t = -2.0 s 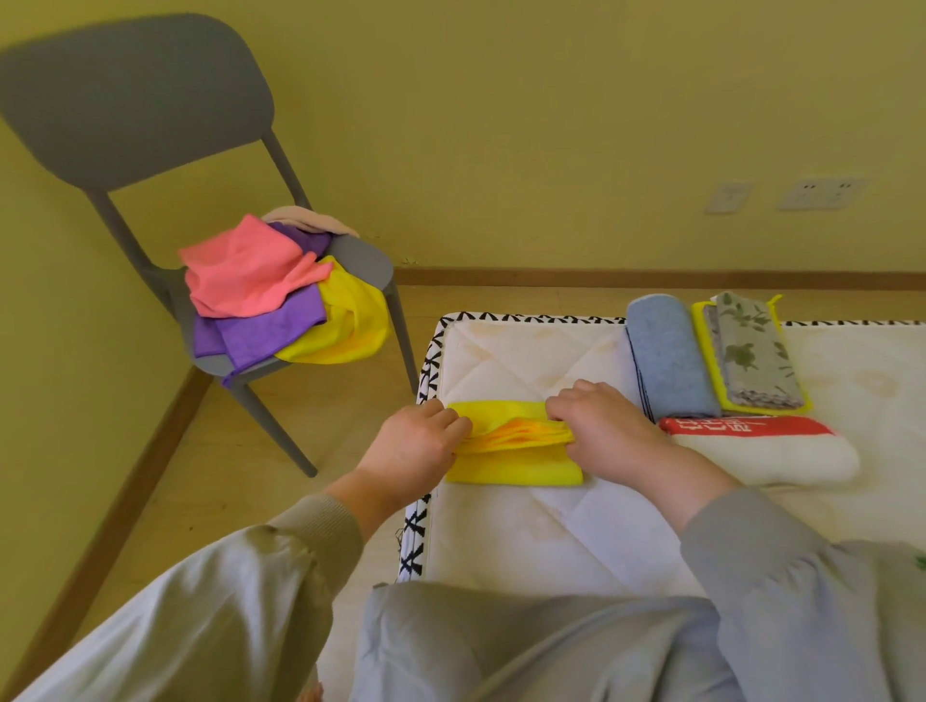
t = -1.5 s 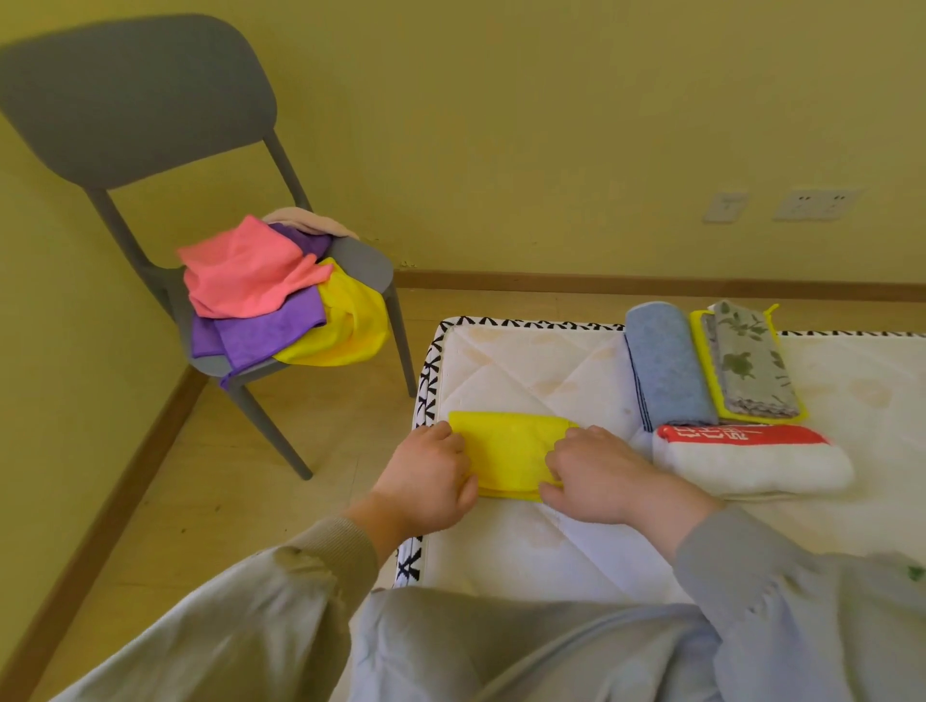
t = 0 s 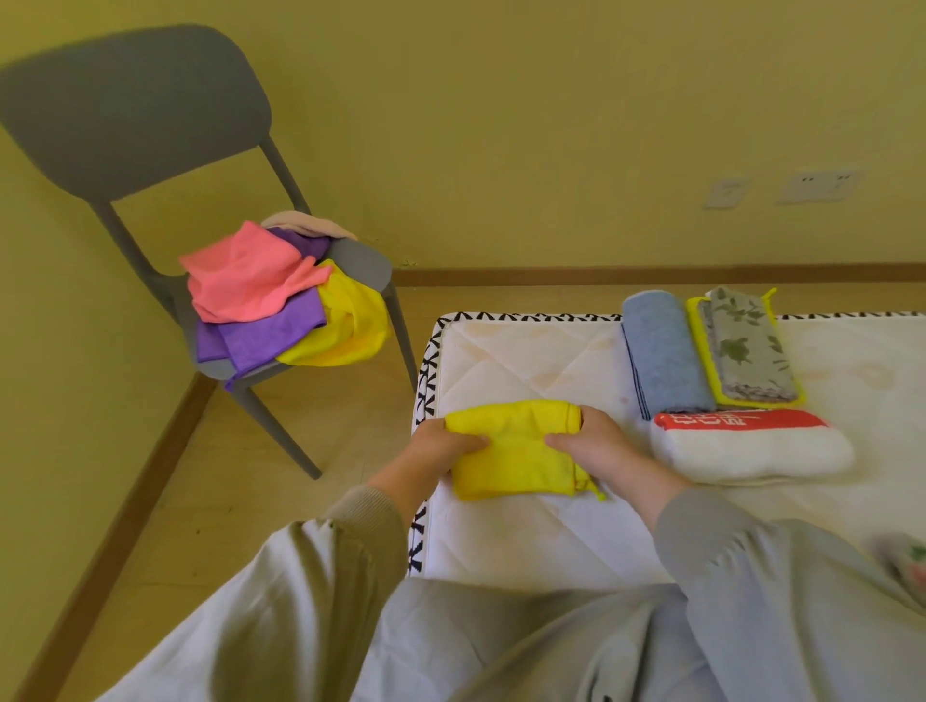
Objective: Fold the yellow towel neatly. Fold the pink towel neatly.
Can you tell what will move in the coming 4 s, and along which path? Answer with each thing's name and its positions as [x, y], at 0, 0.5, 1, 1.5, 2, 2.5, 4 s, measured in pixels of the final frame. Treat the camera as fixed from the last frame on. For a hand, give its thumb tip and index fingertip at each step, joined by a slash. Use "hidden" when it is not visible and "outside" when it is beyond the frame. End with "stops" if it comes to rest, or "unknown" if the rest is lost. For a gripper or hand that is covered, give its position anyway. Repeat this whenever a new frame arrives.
yellow towel: [517, 450] [565, 442] [686, 396] [758, 335] [747, 341] [721, 351] hidden
left hand: [490, 439]/[465, 424] [535, 399]/[537, 379] [647, 345]/[638, 356] [734, 326]/[730, 333] [734, 338]/[709, 309] [701, 345]/[678, 314] [252, 351]/[225, 339]
right hand: [542, 436]/[554, 420] [592, 396]/[574, 401] [695, 376]/[679, 358] [790, 307]/[790, 302] [788, 332]/[797, 324] [711, 339]/[722, 301] [321, 322]/[337, 300]

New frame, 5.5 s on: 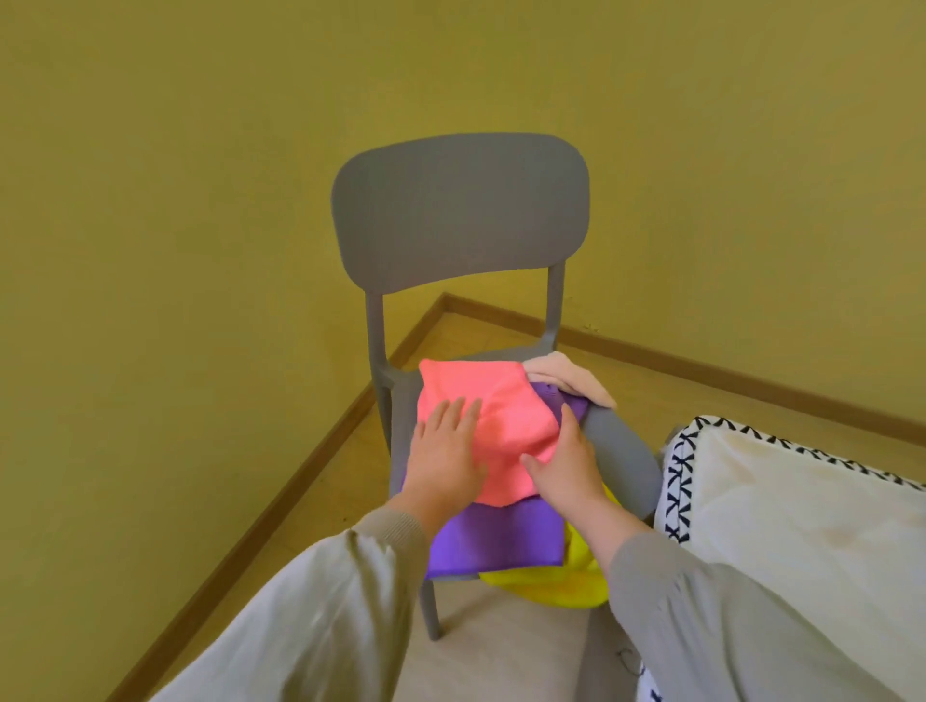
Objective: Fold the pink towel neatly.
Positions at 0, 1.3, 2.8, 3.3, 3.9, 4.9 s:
pink towel: [489, 426] [655, 398] [870, 421] outside [912, 585] [784, 515]
left hand: [480, 455]/[474, 395] [738, 165]/[749, 176] outside/[857, 217] [744, 361]/[761, 437] [832, 354]/[835, 392] [708, 347]/[724, 362]
right hand: [520, 458]/[559, 412] [895, 118]/[911, 152] unknown

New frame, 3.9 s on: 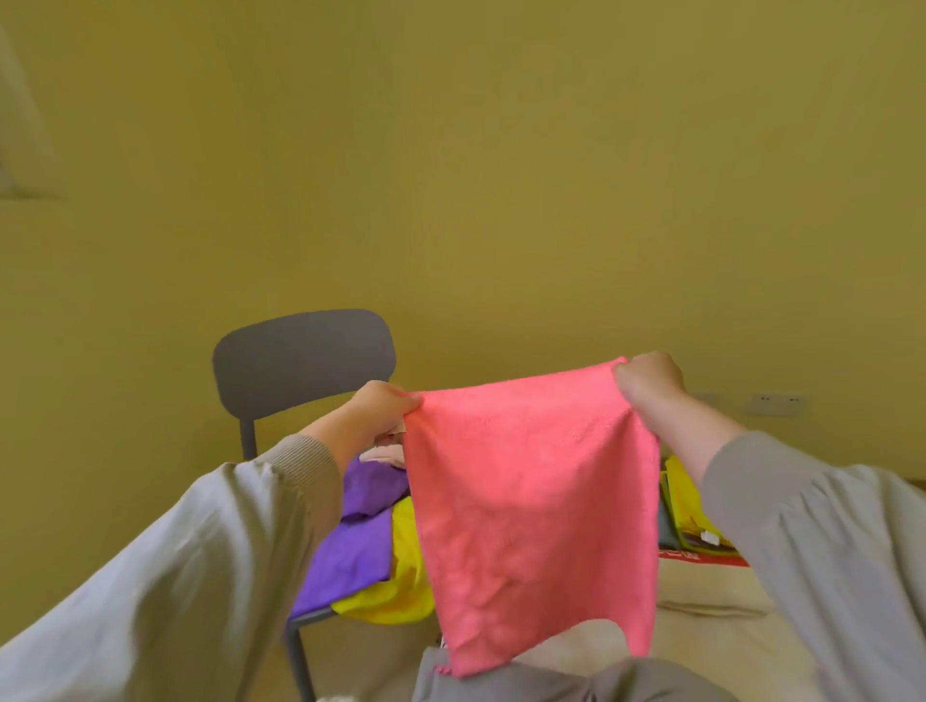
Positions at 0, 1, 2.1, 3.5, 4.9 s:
pink towel: [532, 510] [524, 502] [526, 543] [528, 549] [529, 552]
left hand: [421, 398]/[418, 410] [448, 416]/[459, 423] [459, 585]/[466, 581] [500, 576]/[491, 566] [509, 529]/[496, 499]
right hand: [622, 367]/[626, 382] [586, 402]/[576, 420] [612, 565]/[612, 561] [548, 528]/[561, 505] [567, 507]/[600, 502]

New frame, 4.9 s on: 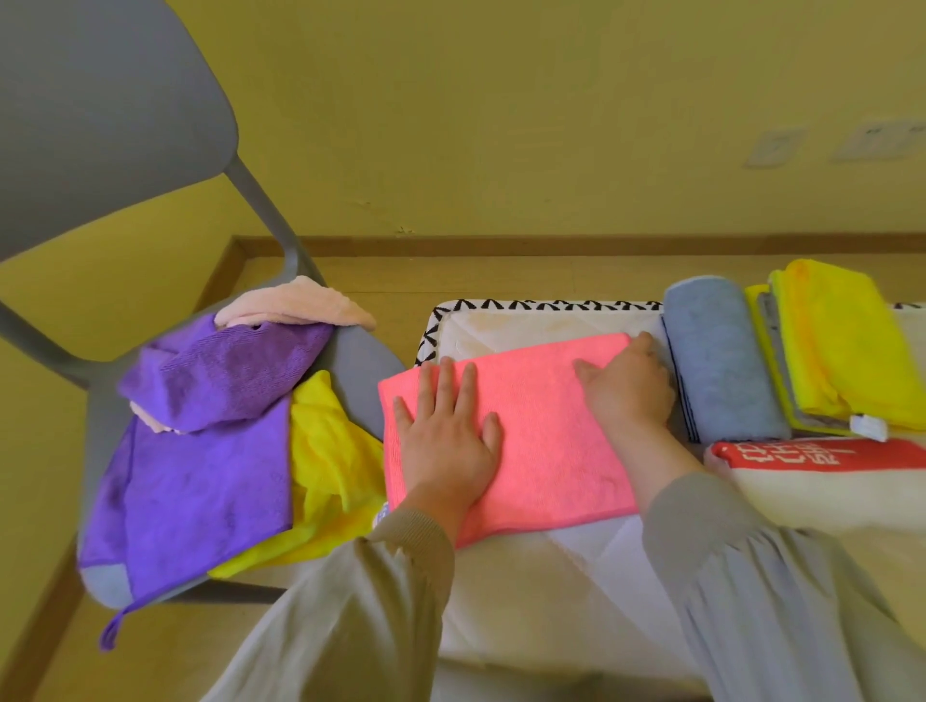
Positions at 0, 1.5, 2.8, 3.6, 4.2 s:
pink towel: [524, 434] outside [442, 684] [486, 431] [501, 442]

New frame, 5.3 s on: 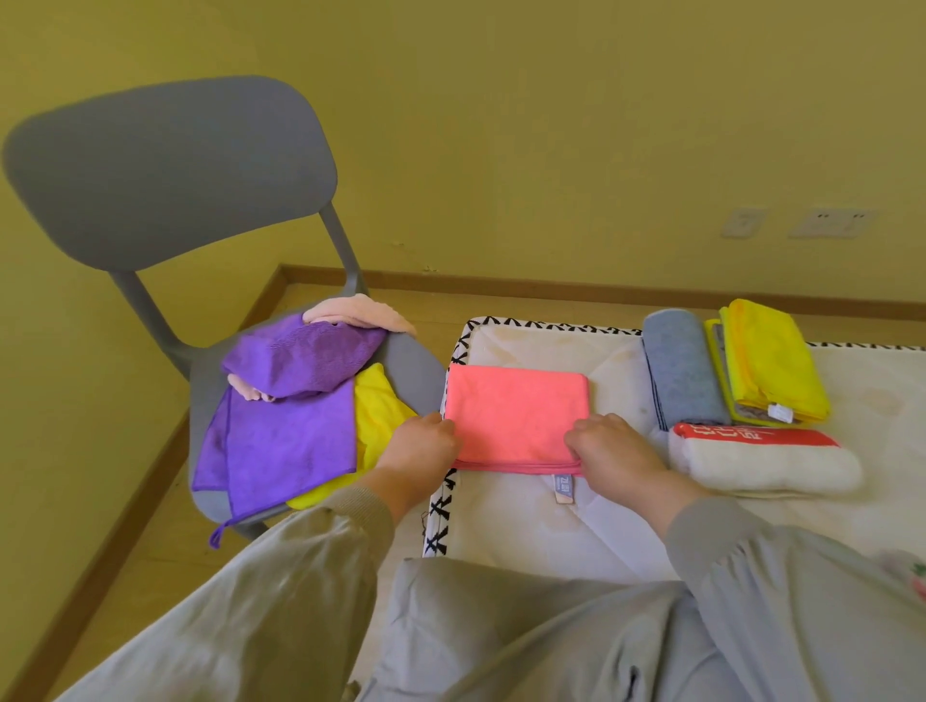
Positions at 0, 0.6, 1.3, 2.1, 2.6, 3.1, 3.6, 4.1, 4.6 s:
pink towel: [517, 420] [517, 423] [538, 457] [541, 456] [544, 457] [542, 457] [541, 458] [539, 441] [535, 425]
left hand: [422, 473]/[437, 467] [442, 447]/[433, 462] [463, 458]/[461, 480] [444, 421]/[459, 420] [452, 428]/[460, 400] [539, 471]/[531, 421] [539, 471]/[532, 421] [523, 413]/[507, 362] [533, 383]/[519, 398]
right hand: [603, 452]/[578, 459] [578, 459]/[591, 474] [610, 441]/[615, 404] [516, 453]/[534, 406] [516, 472]/[534, 412] [576, 407]/[602, 373] [579, 407]/[603, 408] [579, 402]/[579, 395] [630, 334]/[591, 357]

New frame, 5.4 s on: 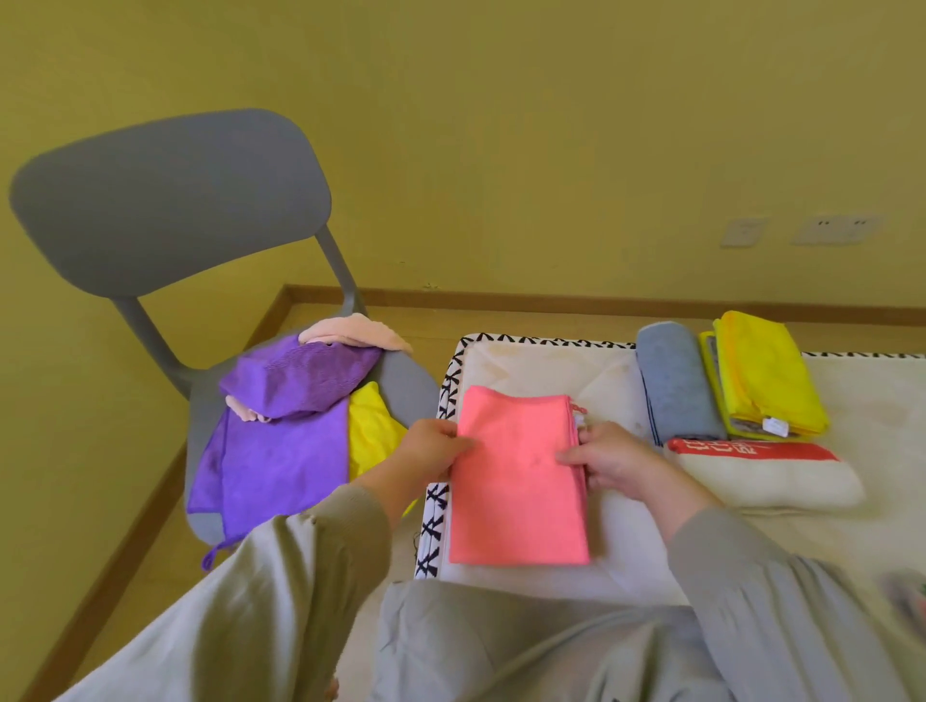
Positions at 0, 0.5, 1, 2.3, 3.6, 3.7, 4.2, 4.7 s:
pink towel: [518, 478] [521, 463] [519, 450] [512, 469] [520, 478] [521, 478] [531, 477] [548, 433]
left hand: [470, 446]/[468, 450] [458, 446]/[461, 442] [472, 433]/[472, 430] [444, 497]/[452, 494] [510, 480]/[505, 431] [510, 480]/[505, 431] [506, 476]/[501, 423] [548, 438]/[531, 428]
right hand: [554, 463]/[550, 444] [560, 453]/[559, 442] [547, 441]/[549, 424] [605, 509]/[571, 494] [527, 481]/[528, 430] [528, 484]/[531, 431] [561, 476]/[566, 455] [626, 373]/[579, 427]

